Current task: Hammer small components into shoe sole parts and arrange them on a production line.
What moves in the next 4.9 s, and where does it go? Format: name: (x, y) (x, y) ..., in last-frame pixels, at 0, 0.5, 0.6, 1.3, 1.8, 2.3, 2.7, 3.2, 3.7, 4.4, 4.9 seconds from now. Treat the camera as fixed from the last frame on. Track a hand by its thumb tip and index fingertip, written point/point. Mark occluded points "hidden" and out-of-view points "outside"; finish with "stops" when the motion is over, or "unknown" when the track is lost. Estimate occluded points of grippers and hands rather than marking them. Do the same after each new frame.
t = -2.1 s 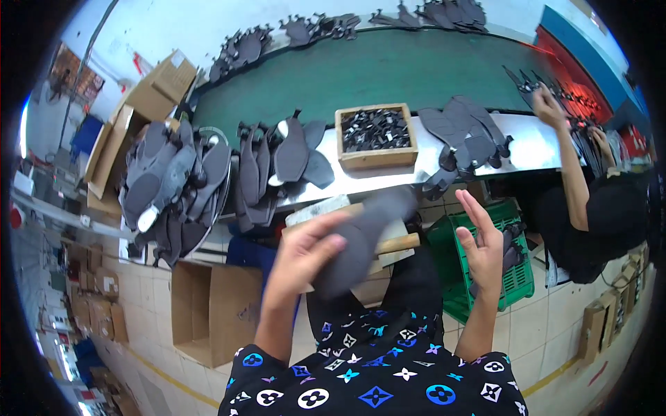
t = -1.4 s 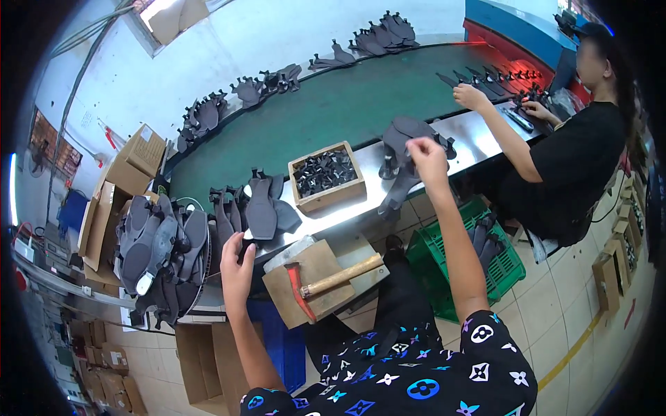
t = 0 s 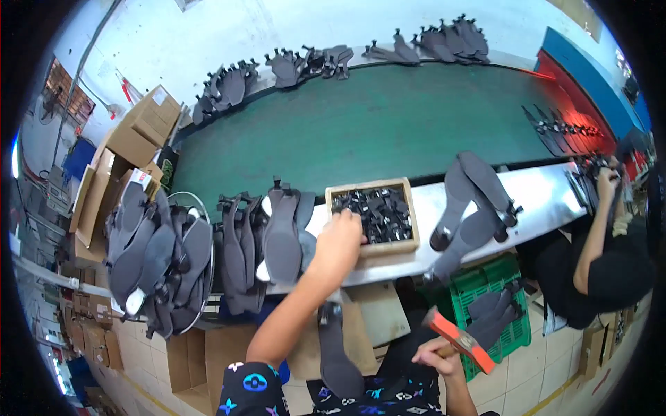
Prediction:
red-headed hammer with wooden handle: (454, 345) (472, 263) (480, 257) (482, 260) (488, 258) (435, 382) outside (417, 336) (353, 290) (334, 302) (349, 333)
dark grey heeled shoe sole: (336, 352) (336, 352) (336, 352) (336, 352) (336, 352) (336, 352) (336, 352) (336, 352) (366, 327) (373, 332) (373, 331)
small black heel tip: hidden hidden hidden (362, 249) (377, 266) (359, 398) outside (357, 356) (335, 310) hidden hidden
left hand: (361, 238)/(354, 229) (367, 264)/(363, 243) (368, 254)/(363, 237) (364, 253)/(360, 245) (373, 281)/(368, 258) (355, 404)/(350, 400) outside (335, 346)/(320, 330) (341, 313)/(334, 300) (337, 316)/(334, 301) (336, 318)/(336, 304)
right hand: (422, 355)/(419, 359) (457, 272)/(436, 272) (461, 265)/(441, 260) (452, 272)/(439, 267) (439, 281)/(430, 287) (374, 404)/(367, 384) outside (365, 365)/(366, 358) (347, 314)/(348, 300) (347, 317)/(345, 306) (355, 362)/(354, 338)

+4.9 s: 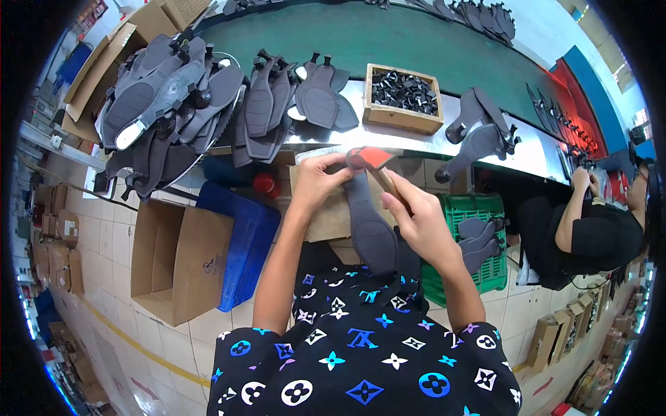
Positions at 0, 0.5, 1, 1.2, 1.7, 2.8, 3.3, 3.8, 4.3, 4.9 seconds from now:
red-headed hammer with wooden handle: (380, 172) (445, 170) (496, 200) (387, 166) (359, 198) (359, 198) (359, 198) (359, 198) (354, 199) (349, 200)
dark grey heeled shoe sole: (369, 222) (366, 220) (370, 225) (371, 279) (376, 327) (461, 247) hidden hidden hidden hidden
dark grey heeled shoe sole: (466, 114) (466, 114) (466, 114) (466, 114) (466, 114) (466, 114) (466, 114) (470, 109) (411, 118) (309, 265)
small black heel tip: hidden (350, 164) (351, 175) (368, 224) (385, 272) hidden hidden hidden hidden hidden
left hand: (355, 173)/(356, 161) (357, 190)/(325, 134) (353, 189)/(349, 166) (369, 245)/(366, 238) (383, 294)/(395, 289) (449, 213)/(441, 167) (415, 204)/(409, 174) (394, 207)/(391, 184) (409, 202)/(364, 130) (330, 237)/(272, 238)
right hand: (385, 201)/(386, 175) (420, 200)/(419, 172) (448, 218)/(439, 194) (398, 186)/(398, 160) (401, 276)/(371, 266) (489, 238)/(491, 237) (502, 113)/(511, 112) (459, 125)/(469, 110) (412, 200)/(381, 164) (357, 219)/(370, 197)

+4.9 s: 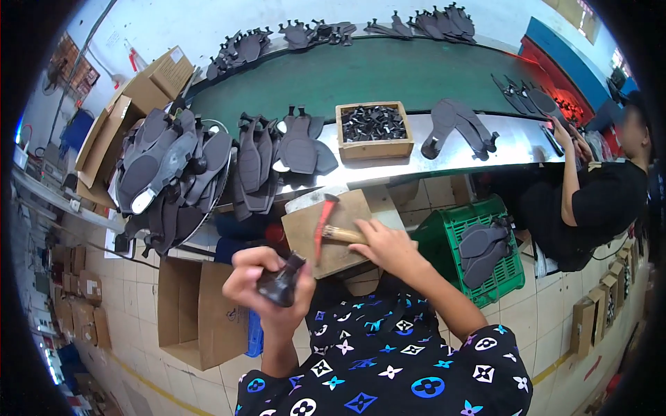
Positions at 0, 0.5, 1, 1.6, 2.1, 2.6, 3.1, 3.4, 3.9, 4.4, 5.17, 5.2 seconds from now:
red-headed hammer with wooden handle: (343, 234) (460, 249) (467, 253) (473, 205) (446, 209) (389, 176) (340, 184) (341, 187) (366, 189) (341, 202) (349, 229) (349, 232)
dark grey heeled shoe sole: (277, 283) (342, 226) (363, 241) (363, 241) (363, 241) (340, 232) (349, 253) (349, 254) (350, 252) (348, 254) (360, 335) (358, 338)
small black heel tip: hidden hidden hidden (388, 156) (378, 212) (349, 191) (328, 194) (327, 194) (332, 197) (340, 222) (359, 281) (358, 284)
left hand: (311, 266)/(256, 269) (314, 190)/(308, 169) (357, 126)/(356, 122) (384, 158)/(378, 154) (366, 221)/(369, 215) (317, 188)/(300, 179) (332, 205)/(325, 192) (332, 205)/(326, 192) (335, 205)/(335, 195) (340, 222)/(294, 178) (358, 295)/(365, 300) (360, 301)/(367, 308)
right hand: (352, 249)/(361, 227) (455, 264)/(439, 278) (453, 251)/(448, 256) (447, 197)/(439, 193) (396, 224)/(392, 203) (357, 198)/(356, 181) (338, 200)/(332, 183) (339, 201)/(332, 183) (363, 207)/(360, 198) (344, 217)/(347, 208) (348, 232)/(343, 217) (347, 237)/(342, 224)

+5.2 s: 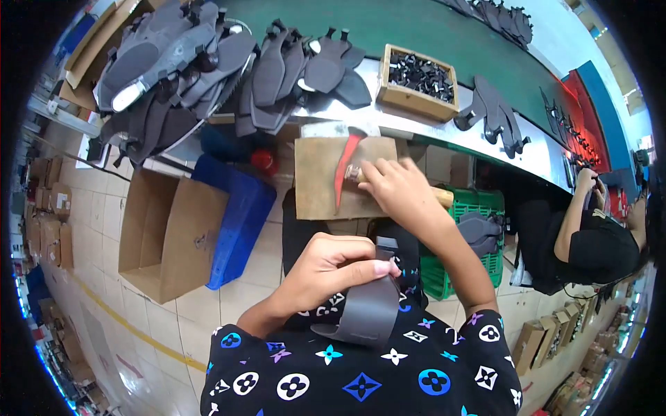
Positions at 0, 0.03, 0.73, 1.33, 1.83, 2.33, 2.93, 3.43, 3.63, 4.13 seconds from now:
red-headed hammer with wooden handle: (369, 177) (368, 180) (371, 192) stops
dark grey heeled shoe sole: (368, 305) (367, 308) (365, 362) (373, 369) (362, 374) (370, 349) (375, 328) (369, 308) (369, 295) (316, 346)
small black heel tip: (386, 243) (385, 247) (421, 326) (419, 314) (418, 340) (385, 287) (383, 269) (386, 242) (399, 222) (437, 308)
left hand: (384, 261)/(385, 267) (386, 268)/(387, 276) (398, 342)/(400, 340) (391, 342)/(392, 328) (394, 355)/(397, 345) (383, 308)/(384, 299) (383, 281)/(383, 280) (391, 265)/(398, 264) (399, 239)/(404, 246) (428, 316)/(425, 323)
right hand: (369, 180)/(368, 162) (366, 186)/(364, 170) (418, 332)/(406, 308) (423, 330)/(402, 292) (415, 341)/(403, 321) (406, 300)/(362, 254) (396, 271)/(365, 260) (427, 259)/(387, 228) (449, 245)/(428, 215) (437, 312)/(442, 290)

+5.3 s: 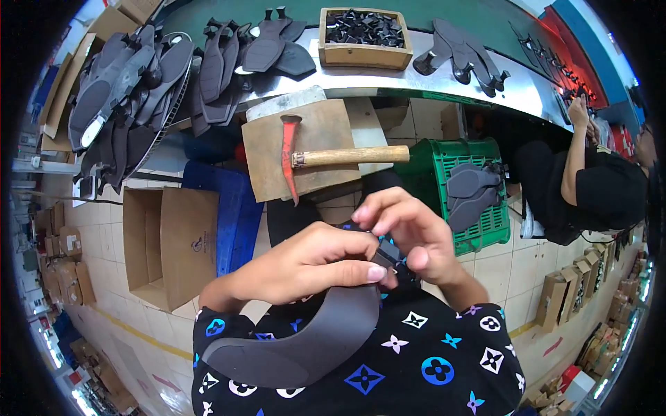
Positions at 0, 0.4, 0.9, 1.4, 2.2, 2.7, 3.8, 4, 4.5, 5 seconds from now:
dark grey heeled shoe sole: (317, 341) (350, 340) (354, 347) (335, 341) (202, 38) hidden hidden hidden hidden hidden
small black heel tip: (387, 253) (392, 246) (394, 267) (385, 253) hidden hidden hidden hidden hidden hidden
left hand: (379, 274)/(373, 282) (389, 260)/(401, 287) (389, 282)/(394, 312) (380, 266)/(388, 293) (147, 41)/(134, 41) (437, 33)/(423, 16) (435, 64)/(450, 44) (432, 69)/(445, 51) (423, 69)/(436, 53) (437, 38)/(453, 25)
right hand: (426, 267)/(373, 227) (423, 243)/(368, 246) (423, 261)/(381, 274) (394, 264)/(364, 251) (413, 188)/(407, 183) (393, 181)/(395, 183) (370, 135)/(370, 137) (365, 140)/(365, 143) (355, 134)/(355, 136) (358, 83)/(358, 84)

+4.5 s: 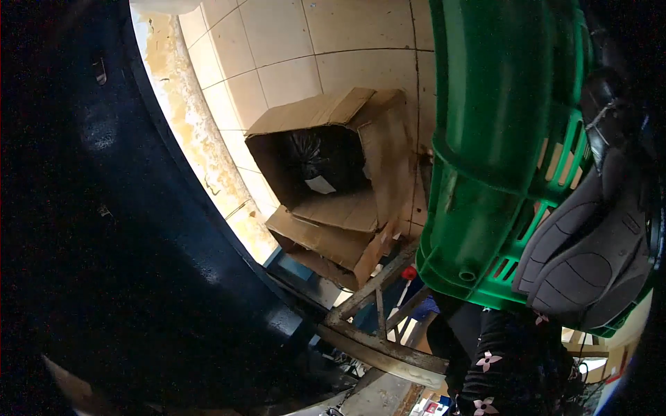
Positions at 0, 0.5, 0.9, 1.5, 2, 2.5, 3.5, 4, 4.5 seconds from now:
dark grey heeled shoe sole: hidden hidden hidden (397, 178) (444, 271) outside (325, 393) stops
dark grey heeled shoe sole: (249, 342) (249, 342) (249, 342) (249, 342) (249, 342) (249, 342) (249, 342) (221, 356) outside
left hand: (272, 207)/(225, 161) (197, 212)/(153, 173) (194, 194)/(153, 158) (231, 250)/(180, 218) (212, 327)/(188, 295) outside (373, 387)/(365, 387) (253, 358)/(246, 355) outside
right hand: (411, 170)/(414, 164) (334, 168)/(335, 161) (323, 174)/(324, 167) (376, 195)/(375, 185) (462, 263)/(455, 262) outside outside outside outside

